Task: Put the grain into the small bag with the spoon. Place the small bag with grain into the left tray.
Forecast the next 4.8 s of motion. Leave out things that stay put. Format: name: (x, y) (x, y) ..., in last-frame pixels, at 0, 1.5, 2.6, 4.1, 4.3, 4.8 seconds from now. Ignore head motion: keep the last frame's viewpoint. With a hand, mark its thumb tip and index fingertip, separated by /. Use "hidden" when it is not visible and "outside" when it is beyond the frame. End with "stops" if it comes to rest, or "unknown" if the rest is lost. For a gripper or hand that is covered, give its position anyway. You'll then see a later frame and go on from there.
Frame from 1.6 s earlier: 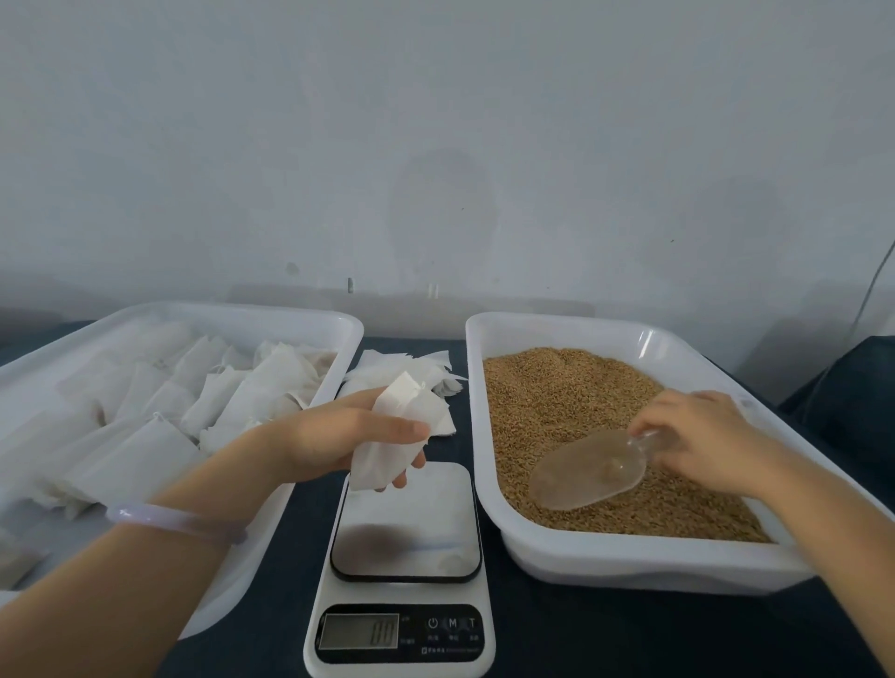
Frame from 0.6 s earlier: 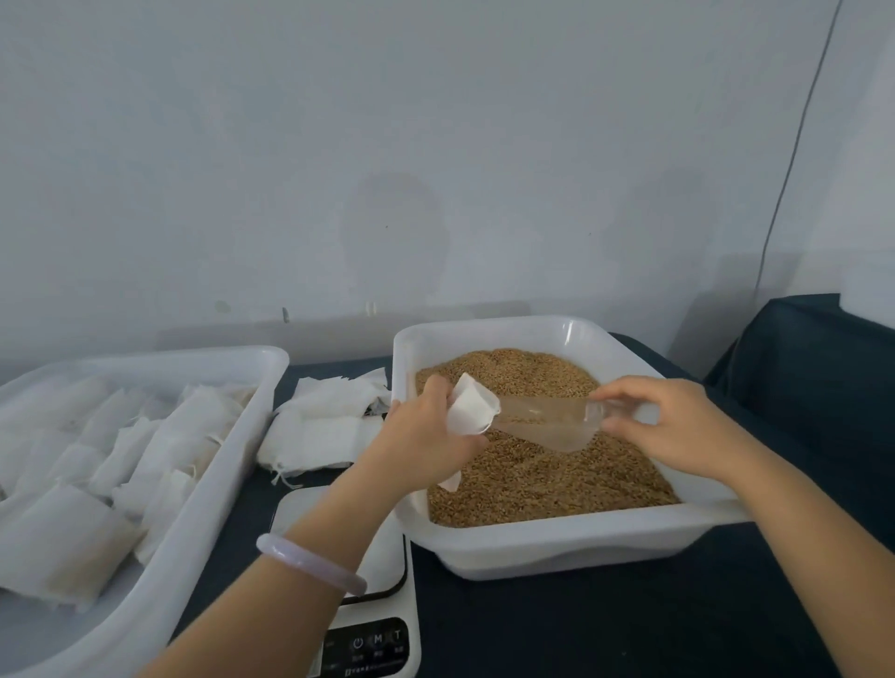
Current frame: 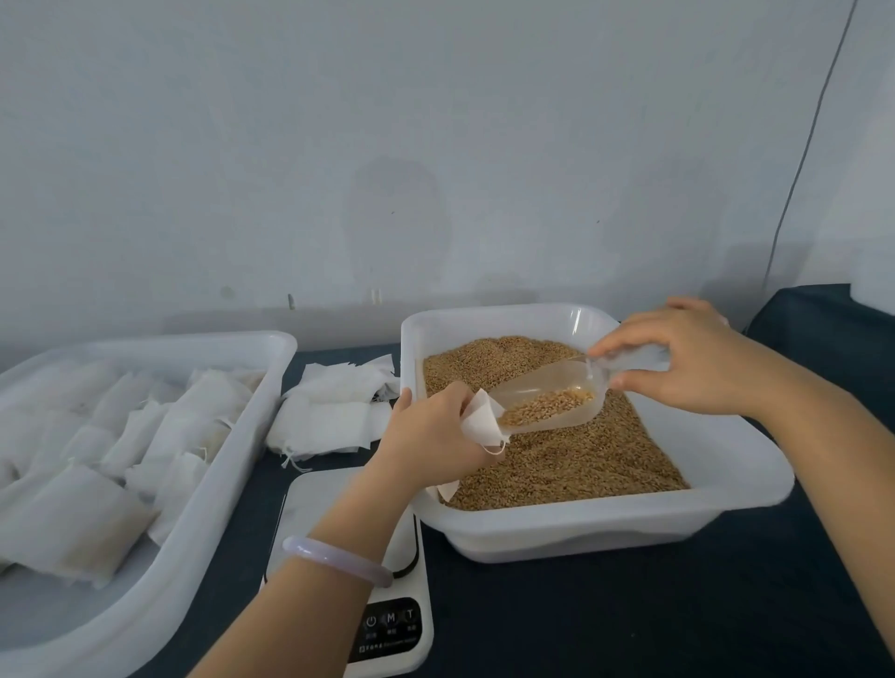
clear plastic scoop: (557, 393) (526, 374) (558, 390) (527, 448) (525, 452) (513, 449)
small white drawstring bag: (478, 426) (479, 432) (477, 435) (472, 433) (476, 435) (346, 427)
left hand: (502, 438)/(475, 411) (510, 431)/(467, 429) (502, 422)/(464, 421) (469, 392)/(467, 402) (476, 397)/(473, 416) (352, 388)/(353, 358)
right hand: (598, 375)/(582, 354) (574, 331)/(548, 316) (605, 386)/(591, 360) (564, 442)/(547, 423) (539, 437)/(507, 389) (338, 446)/(335, 425)

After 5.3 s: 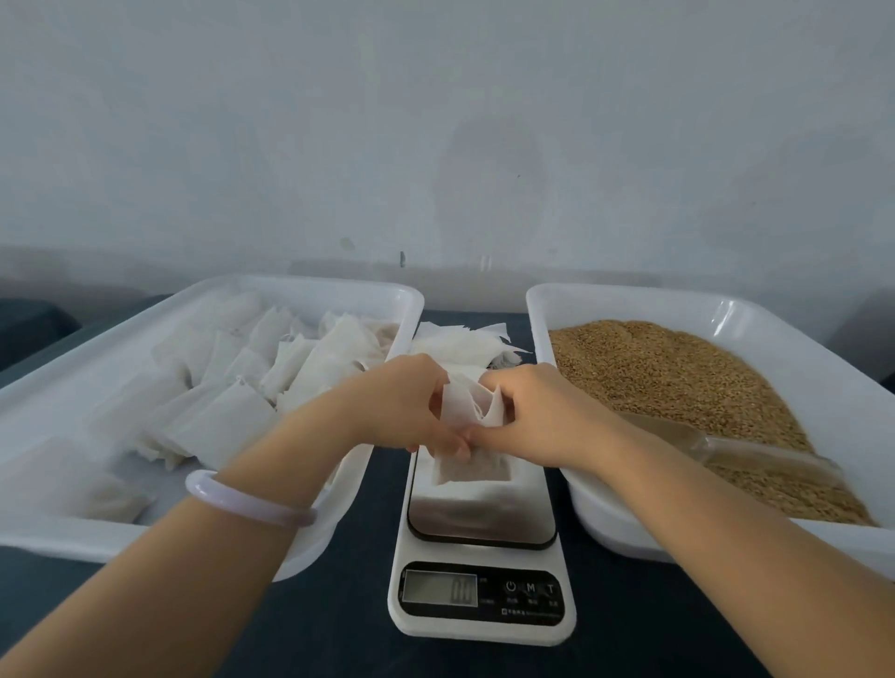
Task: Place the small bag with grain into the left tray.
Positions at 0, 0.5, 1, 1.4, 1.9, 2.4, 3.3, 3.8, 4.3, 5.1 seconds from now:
small white drawstring bag: (471, 432) (476, 452) (478, 454) (481, 442) (485, 444) (487, 443) (485, 444) (484, 442) (475, 407) (258, 454)
left hand: (463, 449)/(450, 438) (461, 465)/(442, 457) (462, 464)/(451, 451) (470, 446)/(454, 426) (473, 444)/(461, 424) (473, 444)/(461, 424) (473, 446)/(459, 425) (467, 416)/(457, 418) (462, 411)/(449, 412) (244, 456)/(253, 445)
right hand: (458, 438)/(492, 424) (475, 456)/(511, 455) (480, 457)/(511, 449) (468, 459)/(488, 429) (473, 471)/(485, 433) (475, 469)/(492, 436) (476, 469)/(488, 435) (476, 451)/(495, 429) (486, 375)/(485, 372) (270, 452)/(283, 452)

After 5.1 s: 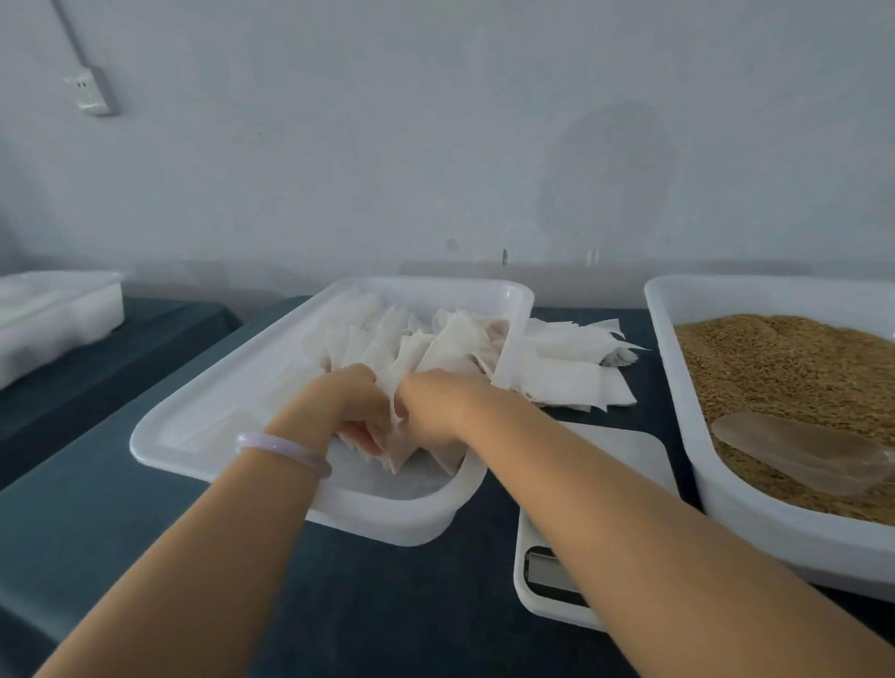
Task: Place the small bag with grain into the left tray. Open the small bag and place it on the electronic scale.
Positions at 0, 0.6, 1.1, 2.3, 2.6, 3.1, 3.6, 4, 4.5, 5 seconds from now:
small white drawstring bag: (399, 431) (381, 426) (365, 408) stops
small white drawstring bag: (559, 382) (559, 382) (559, 382) (572, 381) (570, 371) (614, 307) (594, 368) (585, 402) (600, 385) (592, 403)
left hand: (376, 434)/(383, 426) (375, 428)/(356, 424) (578, 360)/(577, 361) (570, 359)/(572, 368) (568, 361)/(569, 368) (598, 308)/(552, 313) (606, 345)/(591, 372) (626, 378)/(586, 394) (611, 408)/(611, 398) (637, 427)/(650, 406)
right hand: (402, 432)/(415, 432) (407, 453)/(407, 436) (589, 382)/(587, 378) (606, 369)/(581, 357) (598, 368)/(585, 363) (649, 296)/(643, 287) (637, 336)/(634, 308) (608, 380)/(599, 354) (608, 373)/(654, 386) (610, 367)/(622, 387)

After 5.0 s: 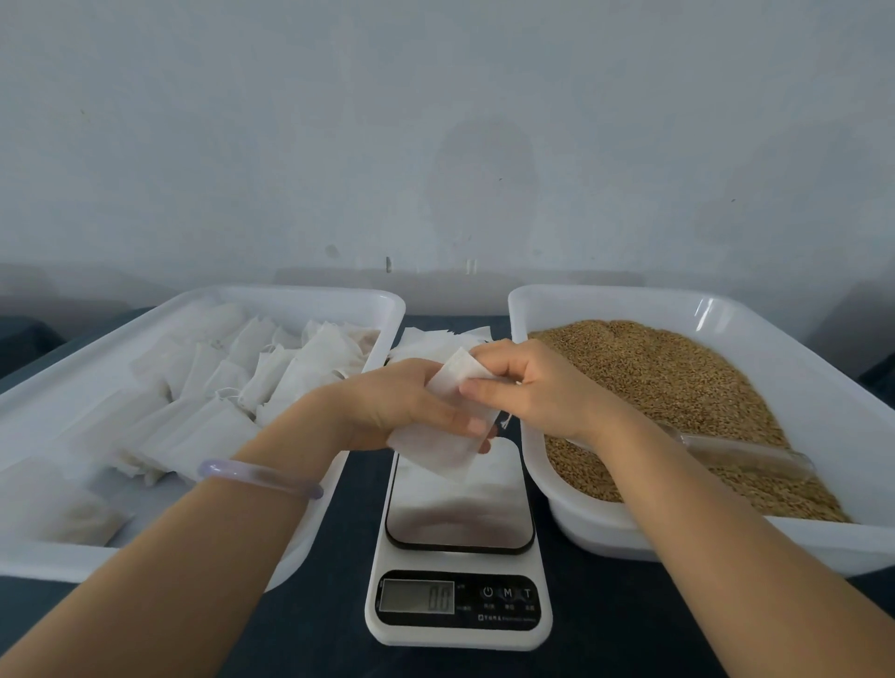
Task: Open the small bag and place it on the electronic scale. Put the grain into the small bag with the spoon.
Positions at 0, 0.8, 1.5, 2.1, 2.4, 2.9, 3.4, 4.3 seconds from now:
clear plastic scoop: (699, 447) (699, 447) (635, 442) (630, 467) (635, 457) (774, 365) (770, 372) (756, 345)
small white drawstring bag: (446, 415) (431, 422) (438, 394) (438, 388) (441, 380) (605, 376) (642, 403) (621, 389)
left hand: (481, 437)/(496, 415) (487, 440)/(484, 432) (477, 370)/(465, 389) (475, 401)/(455, 394) (484, 394)/(471, 374) (639, 423)/(608, 373) (688, 447)/(631, 399) (652, 401)/(608, 386)
right hand: (459, 380)/(474, 397) (462, 392)/(450, 419) (696, 468)/(680, 445) (673, 449)/(641, 429) (692, 448)/(661, 426) (853, 372)/(823, 334) (824, 322)/(790, 298) (840, 323)/(817, 285)

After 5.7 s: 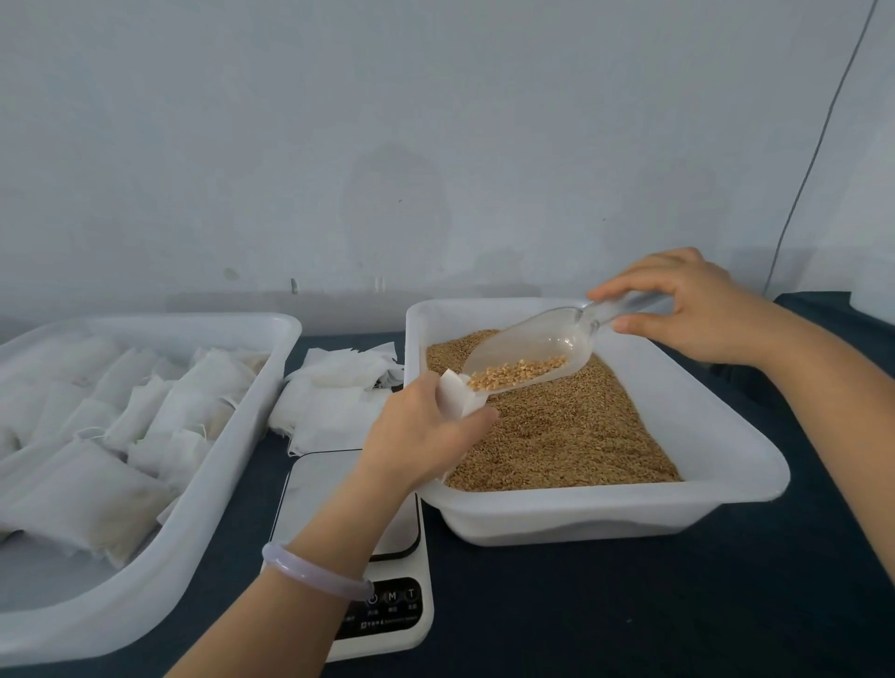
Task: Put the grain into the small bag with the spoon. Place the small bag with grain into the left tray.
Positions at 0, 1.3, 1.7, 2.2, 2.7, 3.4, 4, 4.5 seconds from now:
clear plastic scoop: (534, 350) (515, 365) (516, 363) (512, 366) (531, 376) (512, 438) stops
small white drawstring bag: (459, 400) (466, 418) (467, 416) (469, 419) (464, 428) (449, 409) (334, 423) (336, 478)
left hand: (494, 405)/(453, 405) (501, 420)/(464, 415) (498, 417)/(456, 409) (491, 422)/(451, 408) (473, 407)/(449, 415) (453, 366)/(475, 378) (335, 409)/(326, 366) (320, 477)/(313, 471)
right hand: (608, 318)/(588, 295) (579, 317)/(553, 290) (587, 313)/(560, 286) (579, 319)/(549, 289) (598, 356)/(581, 332) (514, 415)/(498, 379) (312, 441)/(348, 438) (312, 480)/(362, 474)

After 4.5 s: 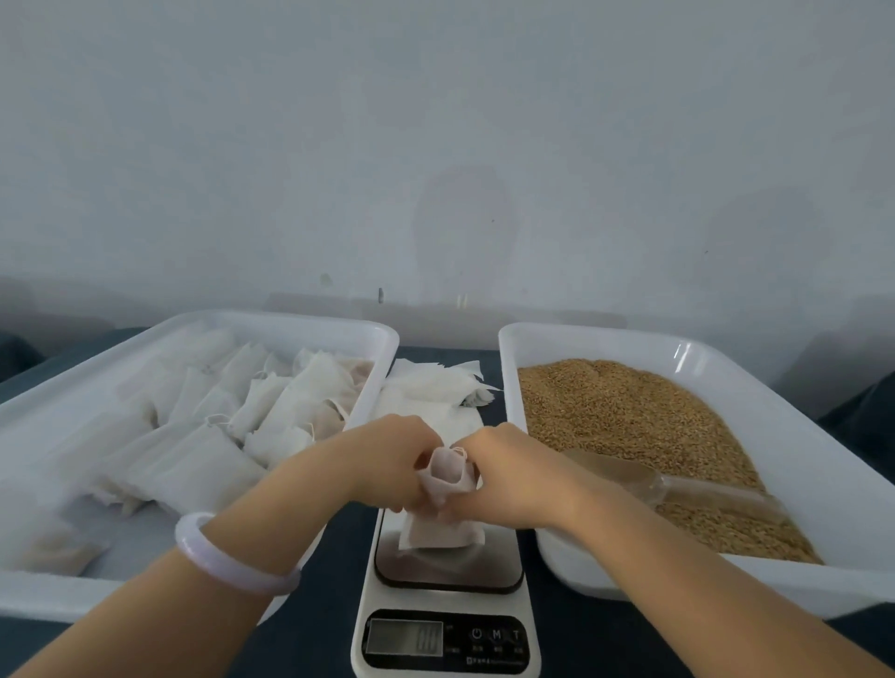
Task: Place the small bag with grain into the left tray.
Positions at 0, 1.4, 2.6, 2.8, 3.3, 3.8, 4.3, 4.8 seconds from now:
small white drawstring bag: (445, 498) (443, 499) (444, 499) (444, 499) (444, 496) (427, 500) stops
left hand: (425, 493)/(424, 486) (439, 490)/(432, 471) (446, 489)/(455, 461) (437, 495)/(455, 461) (446, 474)/(449, 446) (457, 486)/(456, 427) (460, 485)/(457, 425) (414, 458)/(457, 430)
right hand: (425, 496)/(471, 497) (435, 519)/(482, 492) (438, 501)/(449, 473) (442, 502)/(451, 470) (438, 487)/(447, 441) (435, 485)/(444, 397) stops

